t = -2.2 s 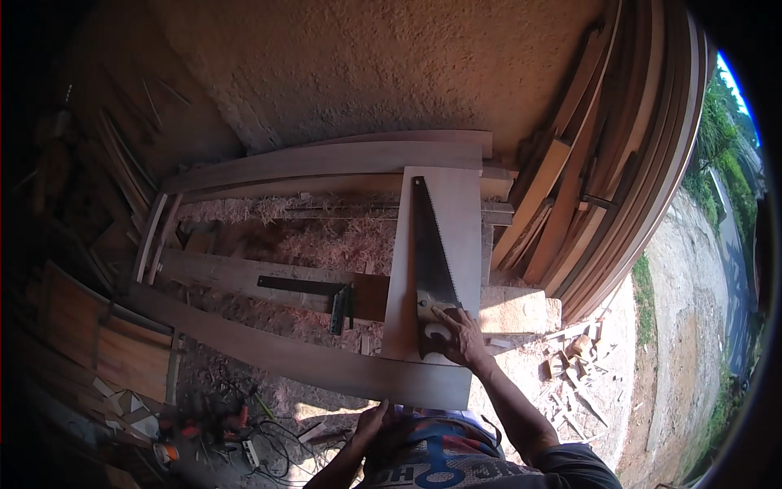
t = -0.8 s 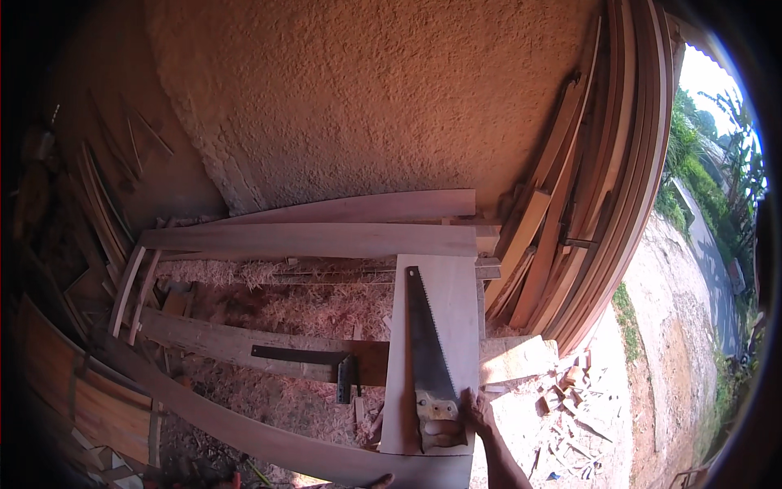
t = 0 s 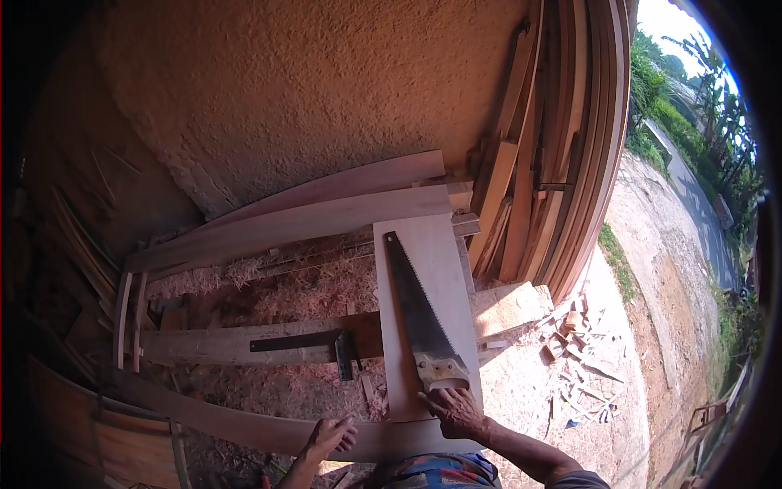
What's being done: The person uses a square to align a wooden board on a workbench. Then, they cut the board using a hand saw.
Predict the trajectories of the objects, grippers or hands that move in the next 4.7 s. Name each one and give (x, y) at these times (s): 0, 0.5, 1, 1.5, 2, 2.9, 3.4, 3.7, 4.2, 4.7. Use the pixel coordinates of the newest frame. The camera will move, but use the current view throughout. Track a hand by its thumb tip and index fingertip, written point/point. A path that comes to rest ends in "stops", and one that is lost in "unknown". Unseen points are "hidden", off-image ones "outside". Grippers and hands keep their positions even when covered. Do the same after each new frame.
hand saw: (423, 324) (471, 287) (492, 228) (468, 206) (462, 197) (461, 200) (464, 193) (462, 204) (464, 211) (459, 213)
left hand: (350, 419)/(354, 433) (369, 247)/(370, 242) (426, 217)/(418, 201) (437, 196)/(425, 193) (440, 191)/(421, 188) (439, 190)/(422, 188) (428, 224)/(417, 206) (424, 234)/(412, 216) stops
right hand: (440, 412)/(424, 392) (474, 385)/(485, 354) (501, 320)/(512, 300) (477, 294)/(496, 273) (474, 279)/(483, 263) (470, 286)/(485, 263) (464, 242)/(473, 219) (470, 268)/(481, 244) stops

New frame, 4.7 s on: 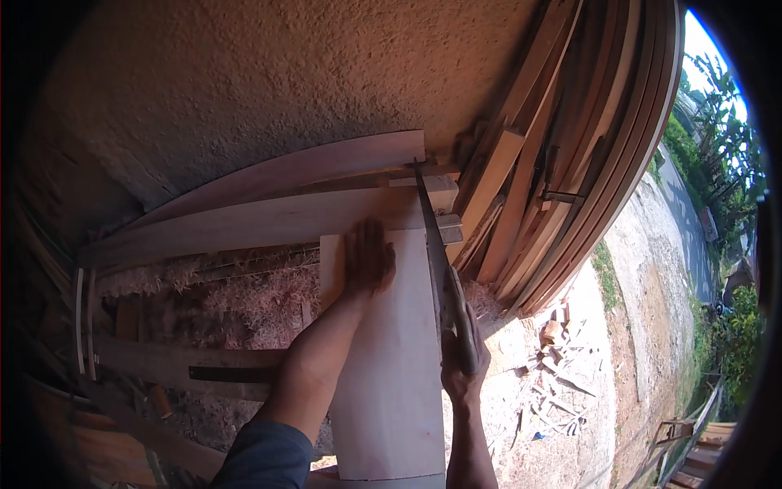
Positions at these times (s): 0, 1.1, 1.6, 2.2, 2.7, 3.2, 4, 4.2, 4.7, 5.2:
hand saw: (444, 271) (446, 310) (445, 305) (447, 223) (447, 211) (442, 213) (442, 325) (442, 224) (443, 218) (440, 224)
right hand: (450, 323)/(461, 294) (452, 361)/(462, 330) (452, 367)/(462, 336) (446, 282)/(459, 254) (443, 268)/(455, 243) (441, 269)/(456, 243) (445, 384)/(462, 357) (441, 281)/(457, 251) stops

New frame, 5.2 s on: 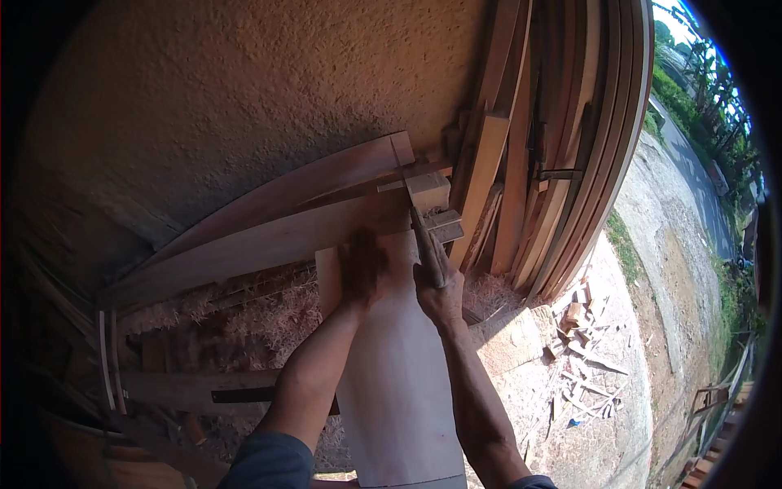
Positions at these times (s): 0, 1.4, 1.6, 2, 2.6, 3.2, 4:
hand saw: (418, 224) (423, 228) (433, 307) (418, 243) (434, 312) (431, 299) (423, 268)
right hand: (427, 278)/(439, 247) (428, 291)/(438, 255) (446, 380)/(456, 349) (430, 303)/(439, 270) (446, 382)/(453, 352) (446, 357)/(448, 324) (437, 341)/(446, 308)

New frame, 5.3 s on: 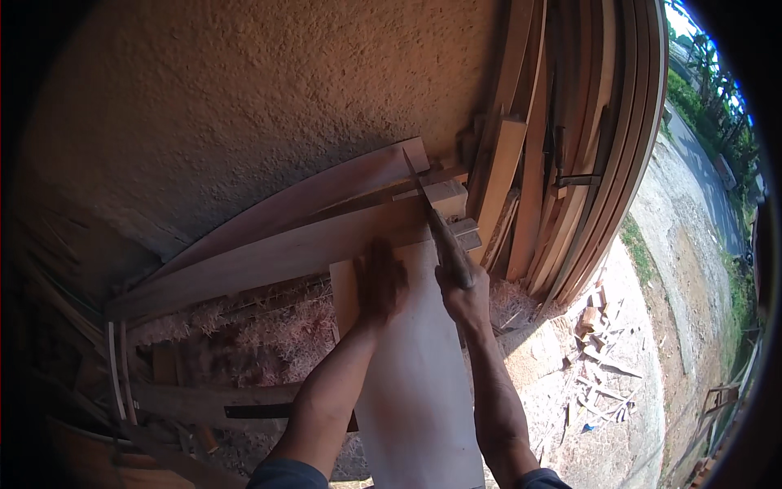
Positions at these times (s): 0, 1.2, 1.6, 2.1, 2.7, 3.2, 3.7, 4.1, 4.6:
hand saw: (439, 229) (448, 321) (429, 261) (438, 268) (453, 328) (450, 328) (450, 330) (427, 240) (422, 244)
left hand: (398, 264)/(383, 241) (383, 264)/(369, 242) (386, 264)/(370, 242) (390, 267)/(375, 243) (384, 265)/(369, 241) (384, 265)/(369, 241) (384, 266)/(369, 243) (384, 260)/(370, 240) (381, 277)/(374, 250)
right hand: (440, 287)/(449, 252) (463, 397)/(472, 364) (443, 324)/(452, 287) (452, 334)/(458, 298) (469, 399)/(474, 369) (463, 410)/(474, 379) (463, 403)/(473, 370) (424, 286)/(436, 253) (413, 301)/(434, 260)

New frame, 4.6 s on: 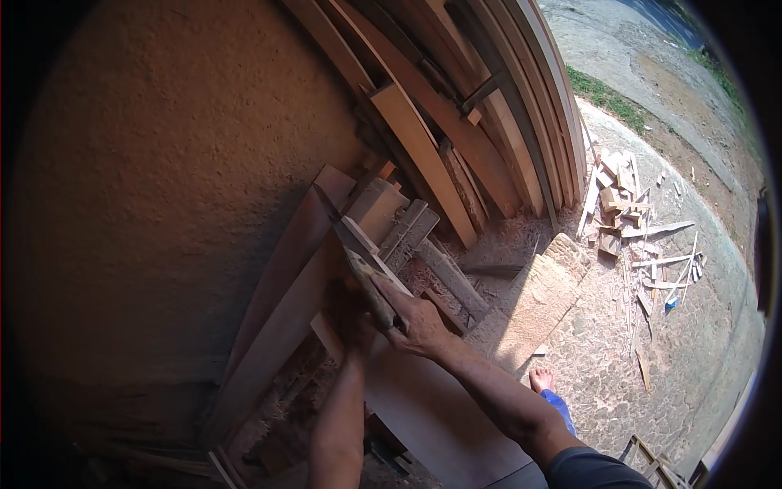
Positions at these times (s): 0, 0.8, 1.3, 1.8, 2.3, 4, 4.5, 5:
hand saw: (358, 267) (354, 249) (352, 252) (357, 256) (367, 260) (415, 313) (407, 303) (401, 294)
left hand: (366, 301)/(344, 283) (367, 285)/(349, 273) (364, 285)/(343, 273) (364, 281)/(344, 270) (367, 282)/(347, 270) (362, 292)/(337, 277) (364, 288)/(341, 274) (366, 284)/(343, 272)
right hand: (381, 320)/(377, 273) (381, 299)/(382, 263) (375, 296)/(374, 260) (385, 299)/(381, 258) (393, 303)/(386, 262) (452, 370)/(446, 329) (445, 355)/(439, 317) (440, 348)/(431, 308)

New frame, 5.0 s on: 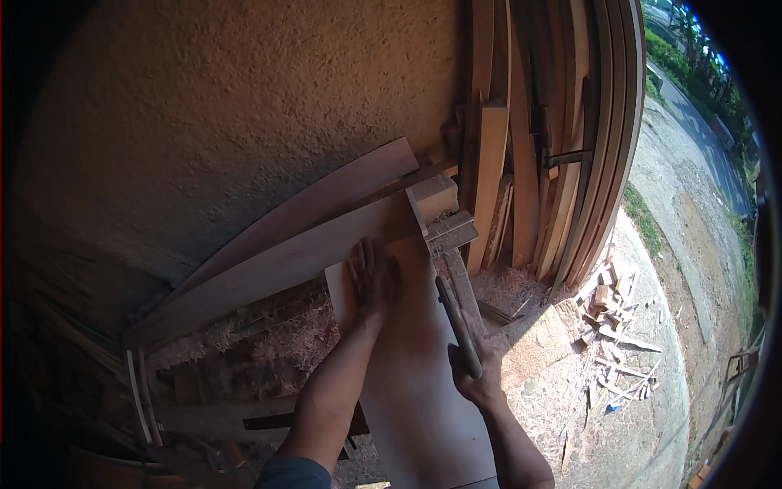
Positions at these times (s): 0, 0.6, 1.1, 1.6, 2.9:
hand saw: (442, 287) (417, 235) (421, 232) (424, 243) (442, 300)
right hand: (454, 349)/(464, 311) (424, 273)/(431, 237) (433, 276)/(439, 240) (429, 282)/(439, 247) (451, 367)/(466, 326)

